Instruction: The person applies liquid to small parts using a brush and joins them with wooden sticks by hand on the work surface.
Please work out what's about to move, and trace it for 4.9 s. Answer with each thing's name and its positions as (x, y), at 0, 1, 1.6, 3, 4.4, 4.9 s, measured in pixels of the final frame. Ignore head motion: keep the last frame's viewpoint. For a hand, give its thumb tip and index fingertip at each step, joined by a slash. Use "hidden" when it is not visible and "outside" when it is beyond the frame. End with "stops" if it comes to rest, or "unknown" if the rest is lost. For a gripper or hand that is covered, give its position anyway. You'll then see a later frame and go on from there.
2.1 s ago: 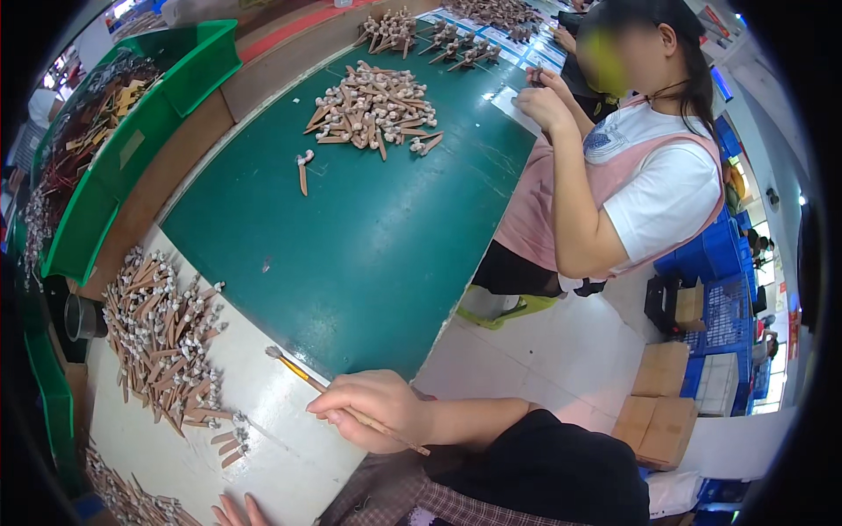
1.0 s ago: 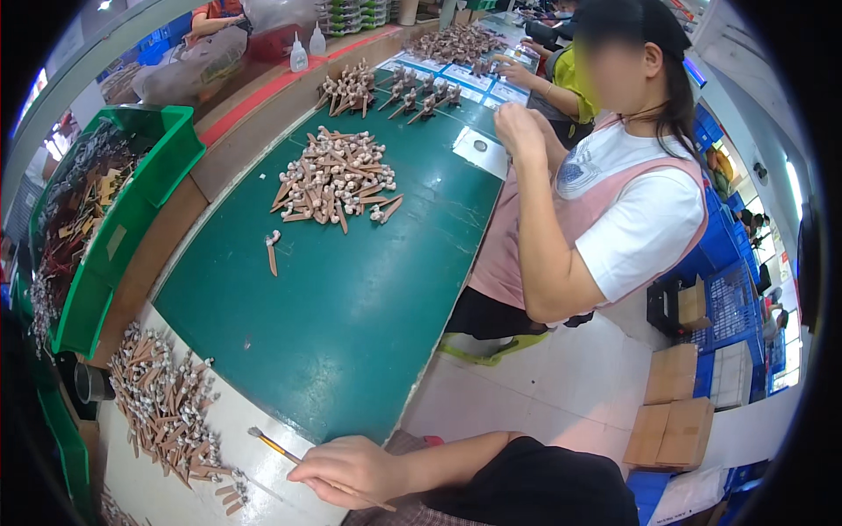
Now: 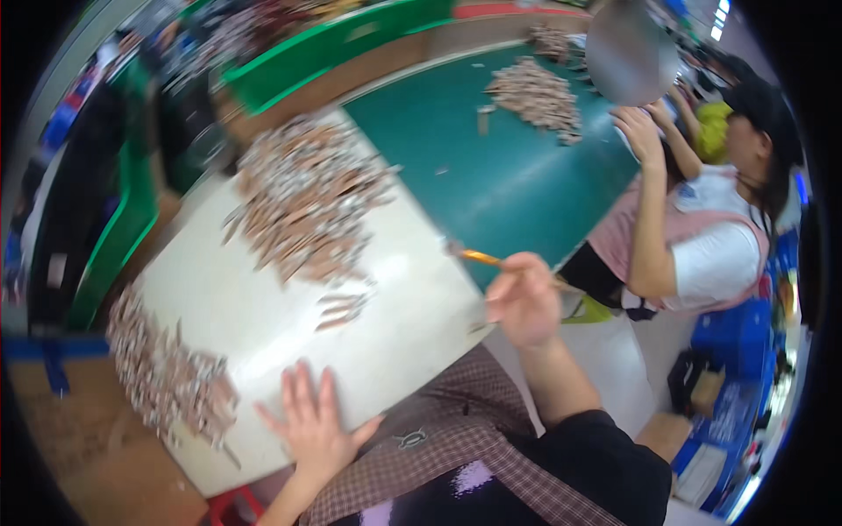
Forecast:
brush with gold ferrule and wooden handle: (507, 266) (382, 323) (386, 334) (361, 354) (390, 305) (308, 179)
left hand: (378, 417)/(319, 372) (359, 424)/(344, 411) (336, 423)/(323, 410) (327, 410)/(294, 392) (342, 403)/(317, 382) (304, 421)/(294, 411)
right hand: (526, 273)/(495, 264) (381, 328)/(376, 314) (380, 348)/(373, 333) (408, 371)/(386, 378) (406, 303)/(402, 282) (315, 181)/(309, 164)

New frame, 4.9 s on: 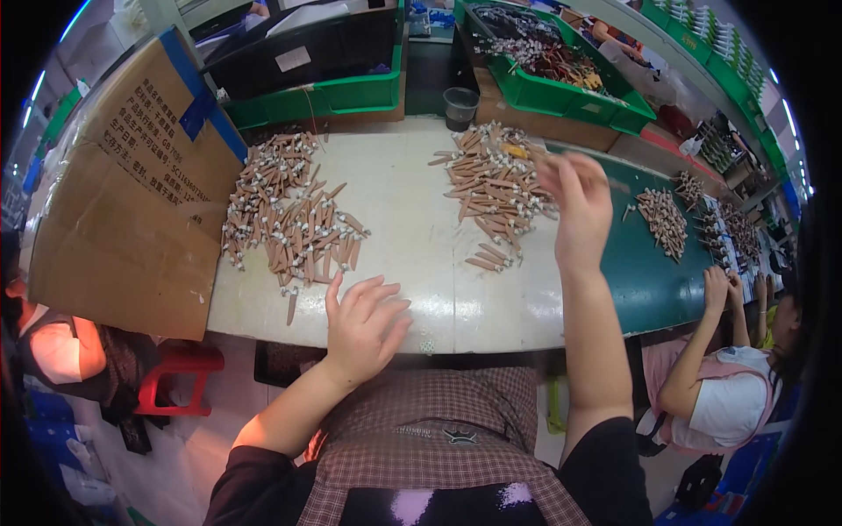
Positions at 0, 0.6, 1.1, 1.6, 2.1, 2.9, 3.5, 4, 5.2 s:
brush with gold ferrule and wooden handle: (559, 163) (481, 86) (488, 87) (489, 86) (483, 89) (483, 90) (500, 84) (515, 92) (658, 302)
brown stick with white tip: (483, 264) (483, 264) (483, 264) (483, 264) (483, 264) (483, 264) (483, 264) (483, 264) (511, 277)
left hand: (402, 321)/(404, 307) (410, 321)/(404, 304) (413, 325)/(406, 308) (414, 325)/(407, 308) (413, 325)/(406, 307) (415, 323)/(408, 307) (311, 307)/(292, 296) (291, 304)/(281, 303) (508, 276)/(511, 268)
right hand: (565, 166)/(563, 157) (479, 83)/(487, 78) (484, 89)/(495, 78) (485, 88)/(498, 80) (482, 87)/(493, 79) (482, 85)/(487, 78) (497, 78)/(506, 72) (504, 88)/(510, 92) (665, 314)/(660, 307)

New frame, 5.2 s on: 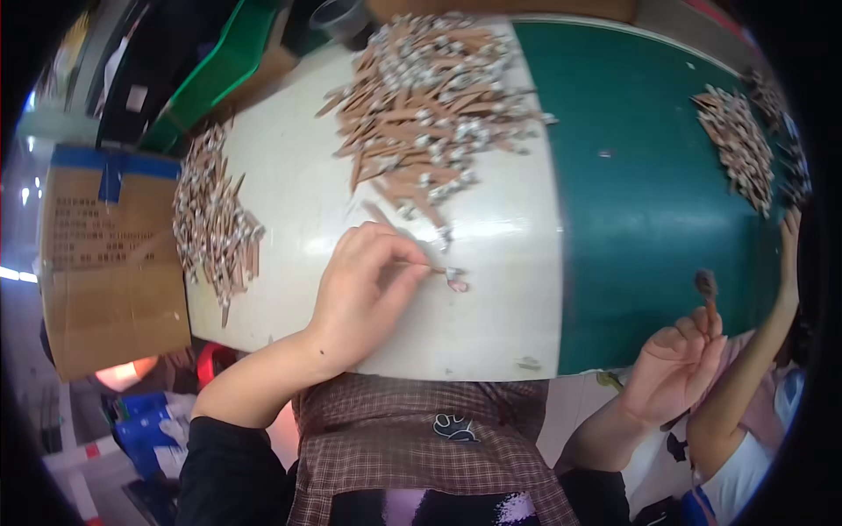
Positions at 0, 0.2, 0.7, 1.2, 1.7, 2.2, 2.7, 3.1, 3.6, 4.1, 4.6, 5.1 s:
brush with gold ferrule and wooden handle: (710, 316) (694, 275) (691, 264) (687, 260) (685, 255) (688, 248) (689, 249) (685, 253) (682, 252) (679, 252) (680, 251) (695, 271)
brown stick with white tip: (434, 271) (418, 278) (412, 289) (412, 289) (412, 289) (412, 289) (412, 289) (420, 288) (413, 290) stops
brown stick with white tip: hidden (391, 249) (385, 255) (407, 266) stops
brown stick with white tip: hidden hidden (386, 275) (386, 275) (386, 275) (386, 275) (386, 275) (386, 275) (386, 275) (384, 279) (380, 260) (400, 259)
left hand: (425, 271)/(427, 260) (396, 286)/(390, 276) (364, 250)/(366, 237) (397, 272)/(387, 267) (401, 302)/(395, 266) (401, 300)/(398, 269) (385, 307)/(368, 293) (392, 296)/(382, 291) (390, 305)/(377, 286) (372, 282)/(370, 274) (366, 272)/(371, 264) (382, 262)/(378, 251)
right hand: (716, 343)/(712, 325) (703, 309)/(693, 293) (705, 310)/(694, 291) (702, 311)/(693, 290) (701, 310)/(694, 290) (706, 306)/(696, 285) (704, 306)/(693, 282) (703, 308)/(693, 291) (702, 309)/(694, 288) (700, 309)/(689, 292) (700, 311)/(690, 294) (708, 326)/(704, 309)

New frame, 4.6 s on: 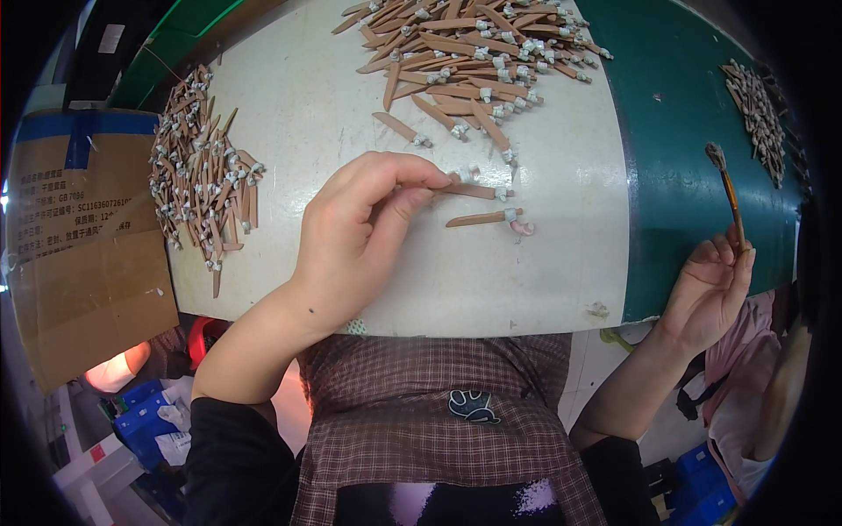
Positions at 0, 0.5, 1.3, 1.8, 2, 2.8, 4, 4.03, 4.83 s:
brush with gold ferrule and wooden handle: (733, 204) (744, 224) (685, 173) (683, 162) (684, 158) (705, 184) (714, 237) (715, 237) (704, 238)
brown stick with white tip: (474, 191) (474, 191) (474, 191) (474, 191) (474, 191) (474, 191) (474, 191) (474, 191) (477, 214)
brown stick with white tip: (445, 179) (465, 180) hidden hidden hidden (404, 146) stops
left hand: (422, 195)/(430, 185) (437, 185)/(434, 171) (372, 98)/(376, 90) (378, 91)/(379, 89) (385, 97)/(377, 90) outside (457, 230)/(456, 208) (456, 225)/(455, 204) (463, 218)/(459, 207)
right hand: (748, 263)/(743, 245) (754, 278)/(751, 262) (701, 179)/(693, 179) (705, 168)/(694, 173) (705, 166)/(693, 169) (734, 208)/(731, 206) (741, 260)/(735, 245) (741, 260)/(735, 246) (734, 254)/(728, 238)

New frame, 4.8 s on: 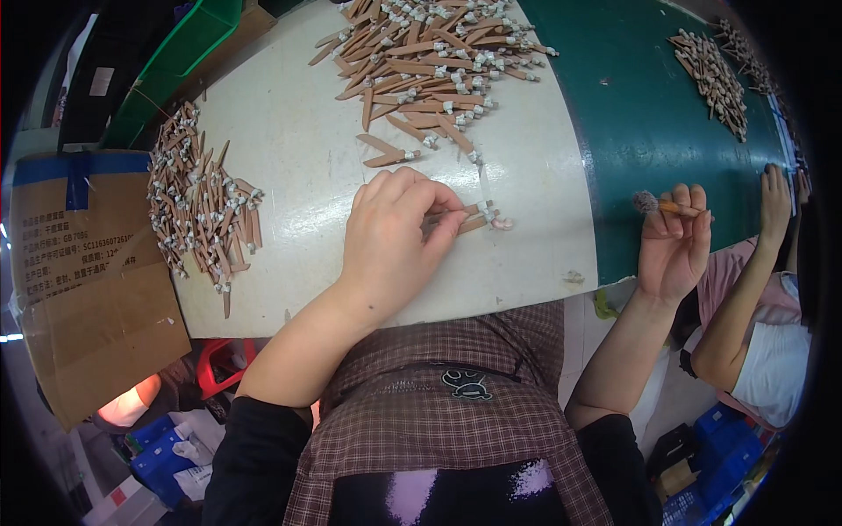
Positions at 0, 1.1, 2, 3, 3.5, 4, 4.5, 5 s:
brush with gold ferrule and wooden handle: (675, 208) (643, 127) (646, 135) (675, 199) (685, 228) (683, 233) (690, 234) (690, 237)
left hand: (451, 217)/(447, 208) (415, 126)/(403, 135) (404, 131)/(399, 142) (466, 257)/(442, 236) (455, 242)/(447, 229) (455, 224)/(445, 216) (461, 218)/(452, 209) (473, 250)/(466, 233)
right hand: (705, 218)/(698, 205) (661, 125)/(652, 130) (673, 136)/(659, 139) (707, 216)/(700, 208) (719, 226)/(707, 217) (715, 230)/(706, 222) (723, 228)/(710, 219) (724, 232)/(711, 220)

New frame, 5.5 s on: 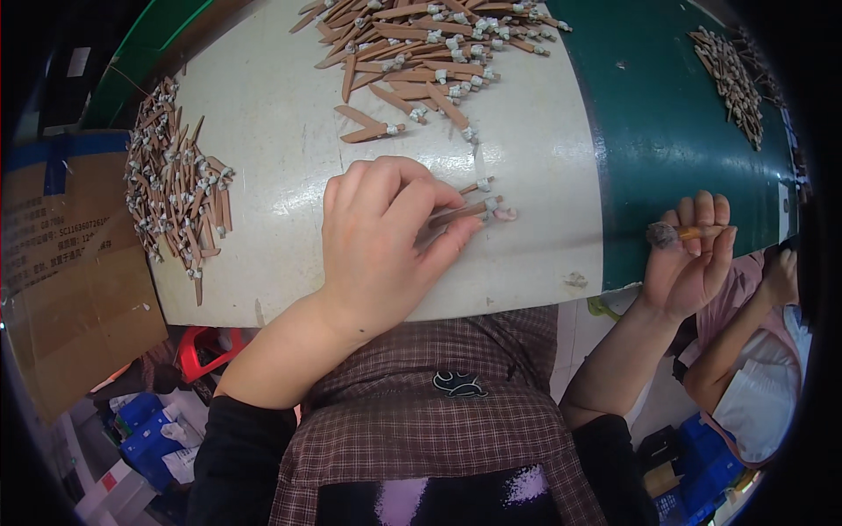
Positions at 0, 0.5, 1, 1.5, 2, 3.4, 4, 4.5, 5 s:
brush with gold ferrule and wooden handle: (693, 233) (687, 224) (685, 202) (686, 189) (681, 184) (665, 151) (680, 194) (630, 206) (632, 214)
brown stick with white tip: (368, 133) (368, 133) (368, 133) (368, 133) (368, 133) (368, 133) (368, 133) (373, 142) (388, 164)
left hand: (456, 223)/(448, 208) (494, 488)/(457, 509) outside outside outside (312, 337)/(319, 330) (326, 263)/(318, 253) (374, 154)/(368, 134) (382, 182)/(388, 153)
right hand: (734, 236)/(719, 220) (724, 234)/(715, 218) (722, 220)/(712, 207) (721, 211)/(713, 202) (717, 207)/(710, 201) (686, 163)/(681, 161) (706, 213)/(697, 200) (676, 195)/(663, 194) (680, 206)/(667, 205)

